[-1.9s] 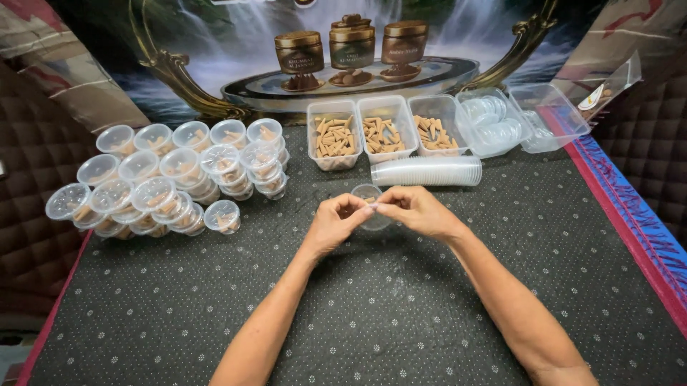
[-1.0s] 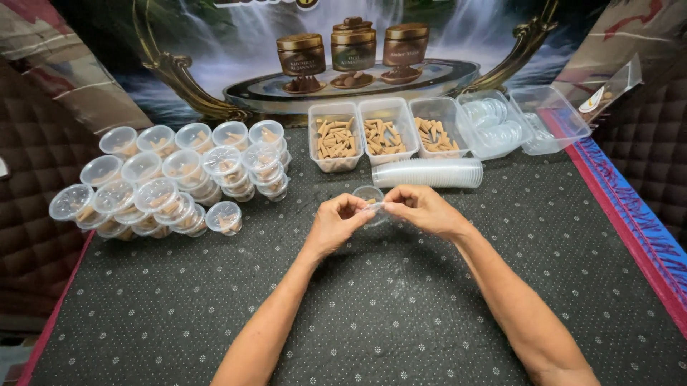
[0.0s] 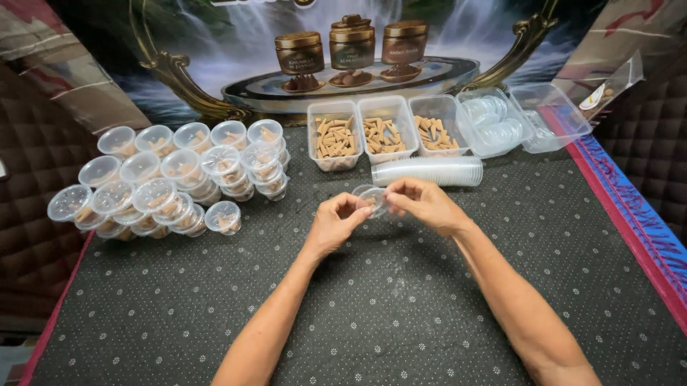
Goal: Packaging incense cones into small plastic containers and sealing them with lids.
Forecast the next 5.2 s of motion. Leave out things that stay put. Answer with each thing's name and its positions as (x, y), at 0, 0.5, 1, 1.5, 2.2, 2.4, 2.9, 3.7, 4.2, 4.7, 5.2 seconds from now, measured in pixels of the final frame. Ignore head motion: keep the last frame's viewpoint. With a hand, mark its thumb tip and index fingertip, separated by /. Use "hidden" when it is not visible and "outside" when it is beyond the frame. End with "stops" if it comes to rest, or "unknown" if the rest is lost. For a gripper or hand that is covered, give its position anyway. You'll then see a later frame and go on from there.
small clear plastic cup with incense cones: (366, 198) (367, 200) (361, 199) (343, 186) (359, 193) (364, 196) (371, 194) (372, 203) (372, 207) stops
round clear plastic lid: (375, 203) (389, 193) (392, 193) (390, 196) (370, 204) (369, 202) (372, 194) (373, 205) (372, 210) stops
left hand: (373, 211)/(369, 206) (370, 211)/(355, 187) (369, 215)/(352, 183) (357, 197)/(331, 169) (372, 208)/(351, 176) (375, 211)/(355, 178) (373, 216)/(364, 178) (371, 210)/(366, 190) (365, 199)/(368, 192) stops
right hand: (387, 199)/(383, 196) (403, 188)/(399, 183) (406, 186)/(408, 179) (404, 189)/(405, 184) (382, 206)/(385, 198) (382, 204)/(385, 196) (384, 200)/(388, 195) (383, 194)/(380, 184) (379, 197)/(378, 190) stops

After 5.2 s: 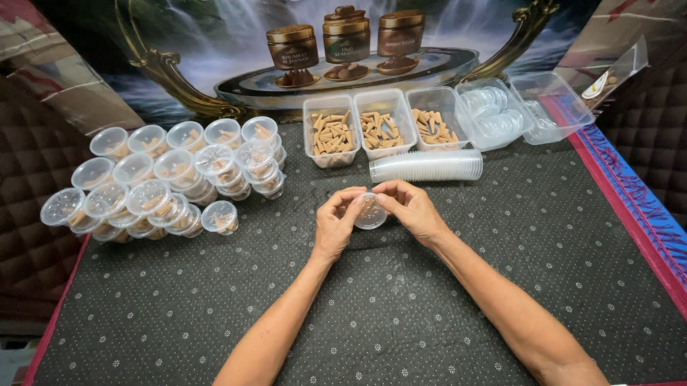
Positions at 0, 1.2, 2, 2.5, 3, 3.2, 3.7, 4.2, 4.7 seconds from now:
small clear plastic cup with incense cones: (369, 208) (362, 202) (374, 192) (375, 192) (368, 202) (366, 204) (372, 194) (364, 191) (367, 191)
round clear plastic lid: (369, 211) (362, 204) (375, 192) (375, 192) (368, 203) (366, 205) (372, 193) (364, 190) (367, 190)
left hand: (366, 196)/(367, 191) (354, 190)/(354, 186) (364, 196)/(360, 199) (364, 198)/(362, 199) (358, 192)/(358, 184) (359, 193)/(357, 178) (368, 202)/(358, 188) (356, 189)/(348, 176) (368, 199)/(352, 178)
right hand: (377, 197)/(376, 189) (375, 196)/(375, 190) (386, 185)/(383, 178) (385, 184)/(383, 177) (375, 195)/(374, 185) (375, 197)/(374, 187) (384, 188)/(383, 181) (369, 210)/(379, 192) (371, 206)/(380, 190)

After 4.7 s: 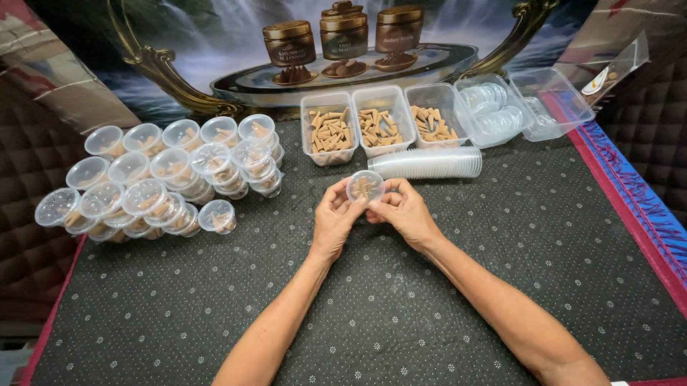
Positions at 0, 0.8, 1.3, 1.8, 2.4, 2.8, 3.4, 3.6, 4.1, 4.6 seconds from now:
small clear plastic cup with incense cones: (365, 189) (372, 196) (372, 204) (368, 193) stops
round clear plastic lid: (365, 188) (372, 196) (372, 207) (368, 192) stops
left hand: (366, 197)/(350, 176) (374, 206)/(360, 181) (365, 196)/(364, 185) (363, 196)/(353, 180) (364, 199)/(349, 175) (362, 198)/(344, 174) stops
right hand: (369, 204)/(378, 188) (385, 183)/(385, 182) (376, 188)/(373, 186) (377, 193)/(382, 181) (380, 191)/(378, 177) (368, 207)/(379, 178) (369, 207)/(378, 178) (376, 194)/(373, 179) (367, 211)/(379, 183) (379, 193)/(374, 175)

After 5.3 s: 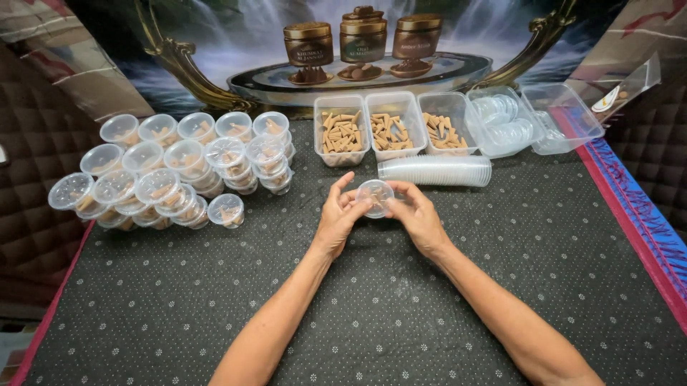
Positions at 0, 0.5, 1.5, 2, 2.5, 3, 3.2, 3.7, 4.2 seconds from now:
small clear plastic cup with incense cones: (375, 198) (375, 201) (381, 198) (377, 198) (373, 204) (372, 204) (360, 205) (242, 208) (222, 205)
round clear plastic lid: (375, 198) (375, 201) (381, 196) (377, 194) (373, 201) (372, 200) (360, 203) (242, 204) (221, 200)
left hand: (374, 202)/(351, 175) (373, 201)/(351, 175) (386, 227)/(373, 182) (377, 215)/(366, 188) (373, 222)/(364, 202) (371, 222)/(362, 204) (359, 224)/(351, 207) (249, 228)/(235, 222) (227, 225)/(217, 213)
right hand: (387, 202)/(386, 185) (377, 214)/(385, 193) (396, 189)/(390, 182) (379, 213)/(388, 187) (374, 223)/(378, 202) (373, 222)/(377, 202) (363, 224)/(367, 206) (255, 223)/(256, 202) (236, 217)/(232, 201)

